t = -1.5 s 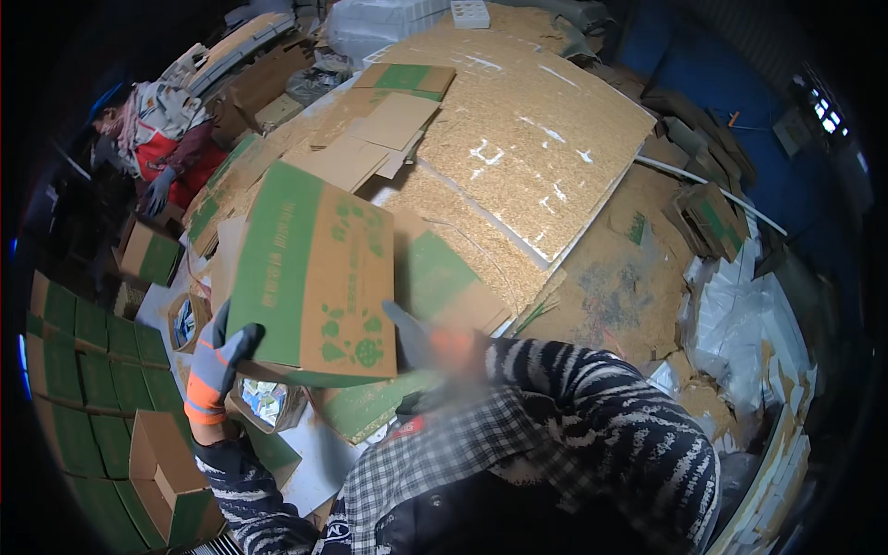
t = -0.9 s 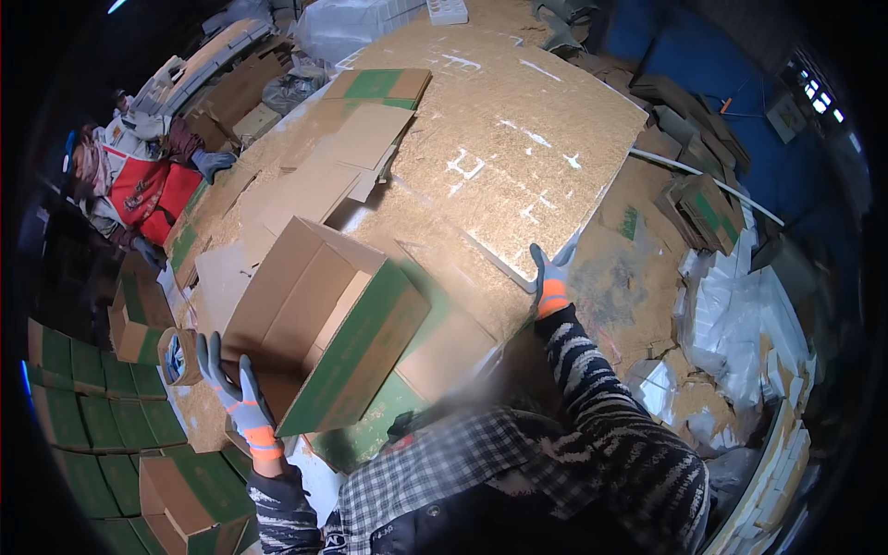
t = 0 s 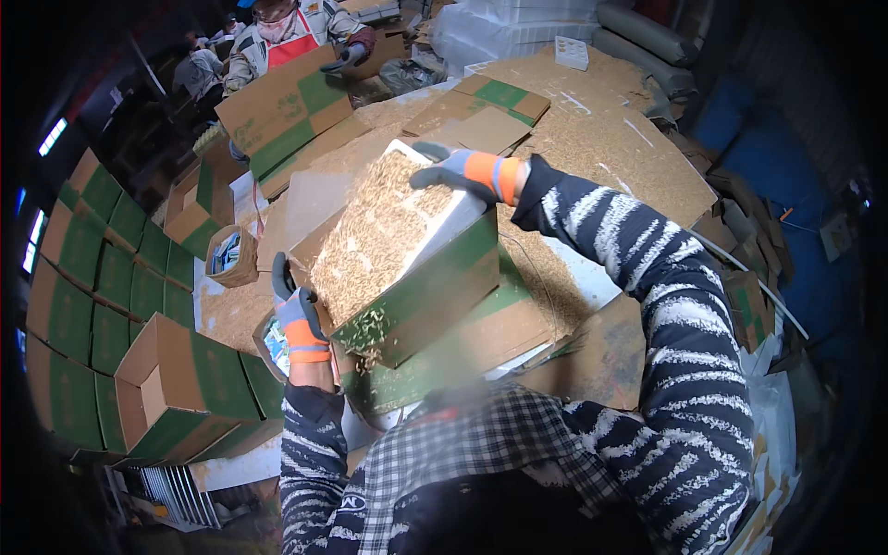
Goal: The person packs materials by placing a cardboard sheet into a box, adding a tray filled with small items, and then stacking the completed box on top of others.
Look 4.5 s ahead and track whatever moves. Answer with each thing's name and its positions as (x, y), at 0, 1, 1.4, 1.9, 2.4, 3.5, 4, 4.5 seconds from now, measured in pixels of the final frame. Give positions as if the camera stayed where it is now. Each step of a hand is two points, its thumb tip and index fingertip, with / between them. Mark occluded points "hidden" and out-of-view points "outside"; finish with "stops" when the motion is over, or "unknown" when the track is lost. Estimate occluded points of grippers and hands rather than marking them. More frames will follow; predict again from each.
green and brown cardboard box: (402, 284) (384, 265) (387, 276) (396, 290) (387, 268) stops
white foam tray filled with husks: (388, 229) (375, 296) (375, 296) (375, 296) hidden hidden hidden hidden
white foam tray filled with husks: hidden (537, 178) (589, 191) (422, 174) (377, 265) (386, 286) stops
plain cardboard sheet: (486, 135) (486, 135) (486, 135) (486, 135) (486, 135) (488, 136) (432, 81) (390, 274)
small printed packet: hidden hidden hidden hidden hidden hidden (286, 325) (286, 297)
left hand: (307, 292)/(282, 250) (289, 314)/(269, 276) (297, 306)/(283, 273) (299, 288)/(292, 262) (291, 313)/(273, 276) (299, 347)/(285, 342) (282, 332)/(279, 328) (308, 292)/(299, 277)
right hand: (414, 181)/(414, 147) (539, 189)/(557, 205) (636, 200)/(648, 200) (506, 122)/(490, 96) (444, 230)/(439, 228) (520, 148)/(513, 146) (484, 99)/(459, 86) (386, 318)/(377, 312)

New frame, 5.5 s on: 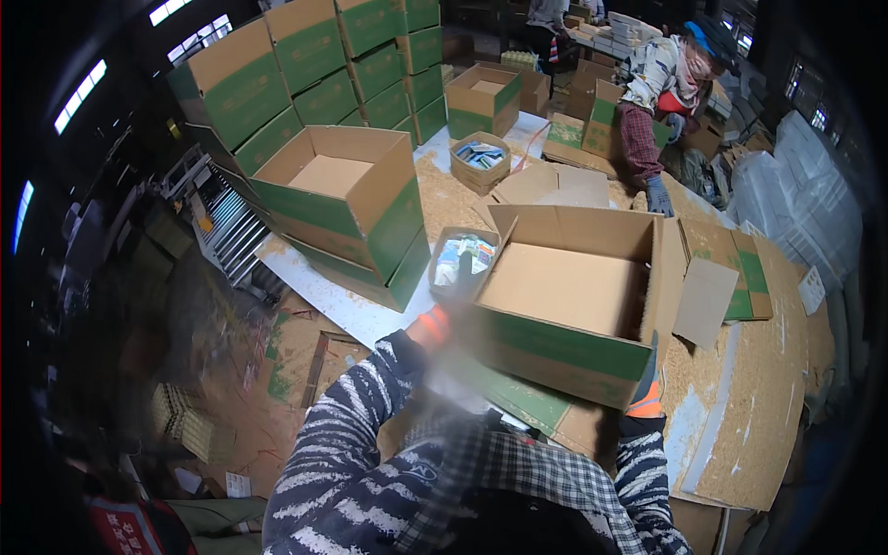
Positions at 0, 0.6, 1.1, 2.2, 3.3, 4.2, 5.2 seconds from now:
green and brown cardboard box: (569, 302) (395, 117) (342, 140) (356, 140) stops
green and brown cardboard box: (534, 407) (534, 407) (534, 407) (600, 379) (616, 362) (609, 341) (603, 359)
white foam tray filled with husks: (736, 452) (736, 452) (736, 452) (736, 452) (736, 452) (736, 452) (745, 345)
plain cardboard sheet: (566, 289) (403, 90) hidden hidden hidden hidden hidden
left hand: (461, 257)/(494, 261) (275, 204)/(267, 195) (271, 218)/(256, 208) (622, 325)/(616, 295) (599, 344)/(617, 343) (581, 375)/(593, 361) (574, 297)/(584, 251)
right hand: (647, 352)/(634, 337) (496, 178)/(462, 165) (402, 190)/(404, 194) (701, 386)/(739, 362) (651, 427)/(651, 381) (675, 435)/(687, 437) (774, 418)/(786, 399)

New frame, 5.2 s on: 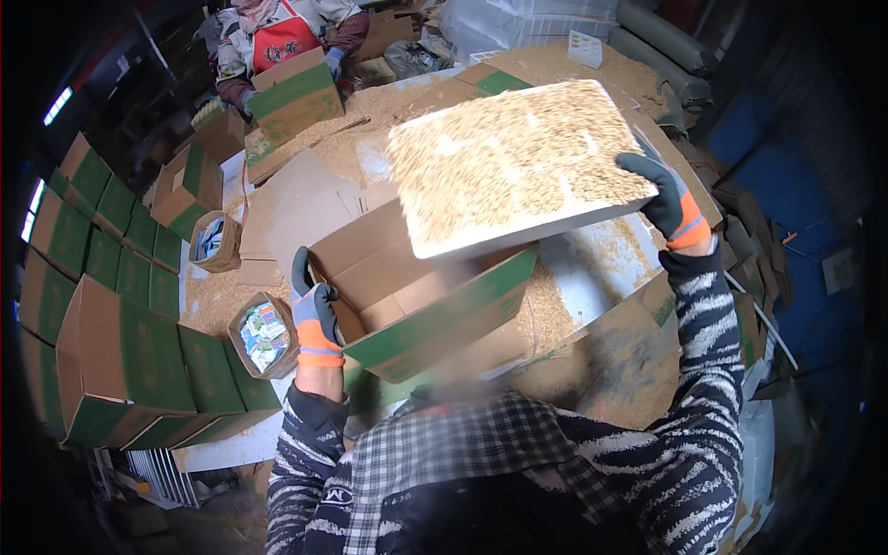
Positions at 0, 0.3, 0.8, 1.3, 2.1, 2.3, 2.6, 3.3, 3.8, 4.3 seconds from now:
green and brown cardboard box: (416, 298) (418, 303) (389, 293) (398, 283) (405, 308) (414, 312) (408, 279) (396, 289) stops
white foam tray filled with husks: (516, 166) (398, 251) (364, 298) (364, 298) (364, 298) hidden hidden hidden hidden hidden
white foam tray filled with husks: (571, 154) (571, 154) (571, 154) (574, 163) (443, 179) (388, 249) (400, 280) (397, 302) stops
plain cardboard sheet: (474, 146) (474, 146) (474, 146) (474, 146) (474, 146) (474, 146) (474, 146) (476, 153) (530, 95) (399, 289)
small printed packet: hidden hidden hidden hidden hidden hidden hidden hidden (250, 322) (269, 316)
left hand: (329, 290)/(306, 246) (319, 301)/(295, 252) (279, 315)/(256, 272) (286, 319)/(269, 275) (290, 285)/(288, 262) (313, 273)/(281, 254) (367, 316)/(343, 280) (258, 325)/(251, 319) (253, 324)/(249, 323) (292, 317)/(280, 300)
right hand: (626, 190)/(618, 164) (470, 206)/(468, 164) (445, 206)/(439, 202) (581, 186)/(588, 201) (557, 154)/(543, 119) (456, 208)/(452, 164) (486, 253)/(484, 246) (504, 178)/(517, 159) (576, 152)/(579, 139) (472, 291)/(459, 294)

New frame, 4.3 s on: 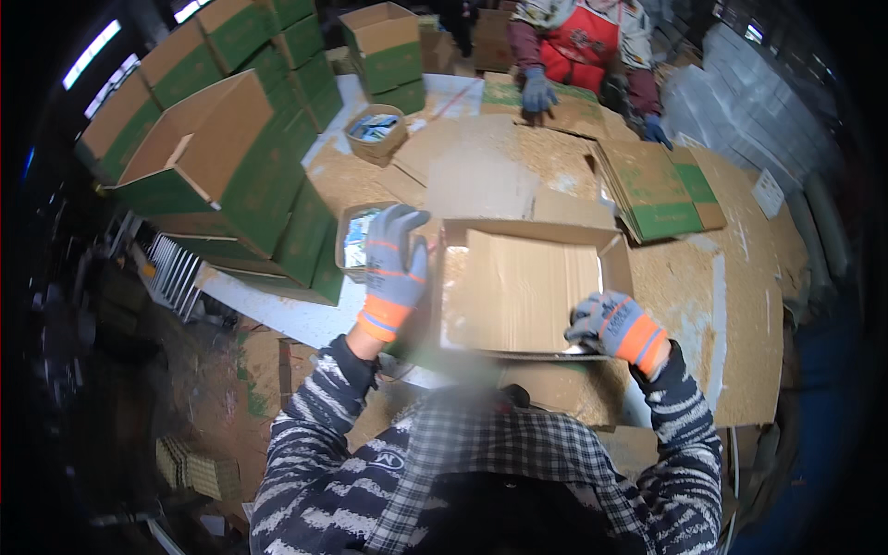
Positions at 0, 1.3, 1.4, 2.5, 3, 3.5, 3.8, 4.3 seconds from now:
green and brown cardboard box: (201, 155) (201, 155) (201, 155) (186, 204) (249, 112) (268, 99) stops
green and brown cardboard box: (530, 291) (494, 205) (498, 124) (144, 124) (226, 40) (256, 32) (243, 27) (243, 27)
green and brown cardboard box: (486, 372) (486, 372) (486, 372) (486, 372) (486, 372) (486, 372) (486, 372) (530, 334)
green and brown cardboard box: (271, 236) (271, 236) (271, 236) (232, 246) (281, 171) (294, 148) stops
green and brown cardboard box: (308, 275) (308, 275) (308, 275) (248, 282) (300, 218) (313, 192) stops
plain cardboard sheet: (530, 291) (522, 187) (541, 79) hidden hidden hidden hidden hidden
left hand: (439, 249)/(442, 228) (274, 146)/(362, 126) (170, 125)/(245, 66) (288, 266)/(271, 266) (327, 217)/(313, 205) (328, 201)/(330, 198) (413, 314)/(412, 288) (528, 293)/(520, 262)
right hand: (586, 338)/(575, 332) (608, 257)/(592, 236) (587, 215)/(564, 191) (167, 160)/(161, 68) (245, 73)/(254, 23) (315, 86)/(325, 24) (477, 299)/(493, 257) (552, 391)/(564, 359)

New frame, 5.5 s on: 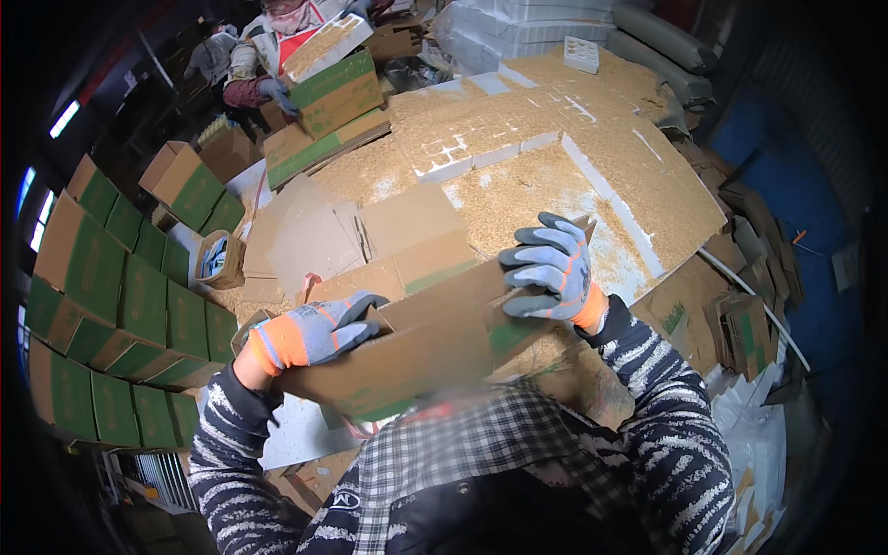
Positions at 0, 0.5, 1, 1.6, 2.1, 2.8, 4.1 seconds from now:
green and brown cardboard box: (430, 333) (448, 288) (442, 277) (436, 284) (414, 287) (446, 305) (401, 277)
white foam tray filled with husks: (666, 229) (666, 229) (666, 229) (666, 229) (655, 225) (436, 226) (394, 299)
left hand: (372, 329)/(373, 304) (396, 261)/(412, 245) (280, 307)/(272, 295) (396, 371)/(404, 350) (321, 298)/(303, 262) (346, 287)/(324, 249) (311, 334)/(287, 302)
right hand: (516, 304)/(520, 273) (460, 341)/(456, 315) (459, 281)/(435, 242) (595, 253)/(598, 246) (669, 259)/(677, 269) (514, 180)/(514, 152) (616, 173)/(635, 180)

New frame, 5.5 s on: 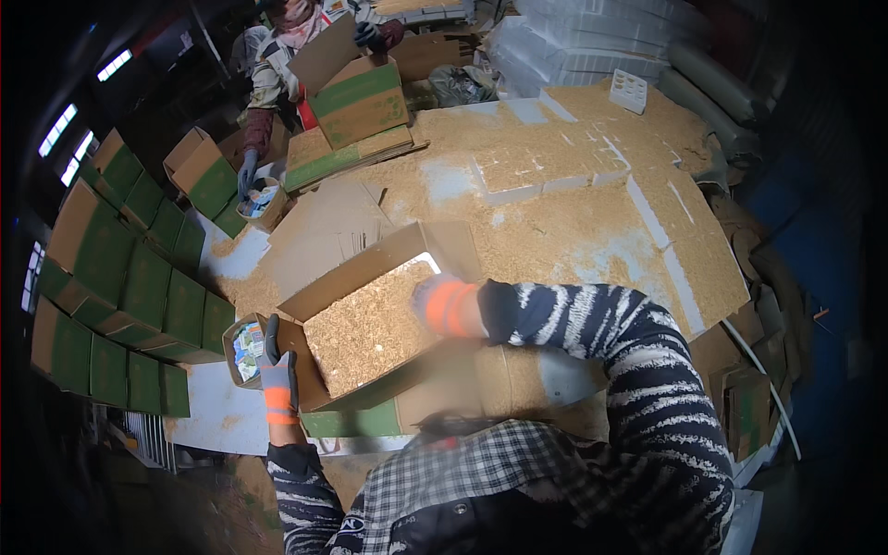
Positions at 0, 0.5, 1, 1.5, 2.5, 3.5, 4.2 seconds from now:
green and brown cardboard box: (375, 319) (377, 325) (386, 321) (386, 321) (382, 329) (229, 432) (206, 407)
plain cardboard sheet: (420, 239) (420, 239) (446, 209) (413, 186) (381, 332) (207, 417) (194, 414)
plain cardboard sheet: hidden hidden (450, 217) (494, 233) stops
small printed packet: hidden hidden (258, 337) (239, 321) hidden hidden hidden
left hand: (287, 356)/(270, 316) (300, 356)/(275, 324) (265, 340)/(258, 330) (243, 324)/(237, 317) (344, 366)/(319, 337) (186, 472)/(193, 463) (362, 343)/(348, 318)
right hand: (431, 317)/(428, 308) (449, 254)/(444, 213) (501, 198)/(494, 186) (501, 210)/(490, 188) (448, 316)/(436, 320) (295, 436)/(276, 418) (430, 429)/(414, 395)

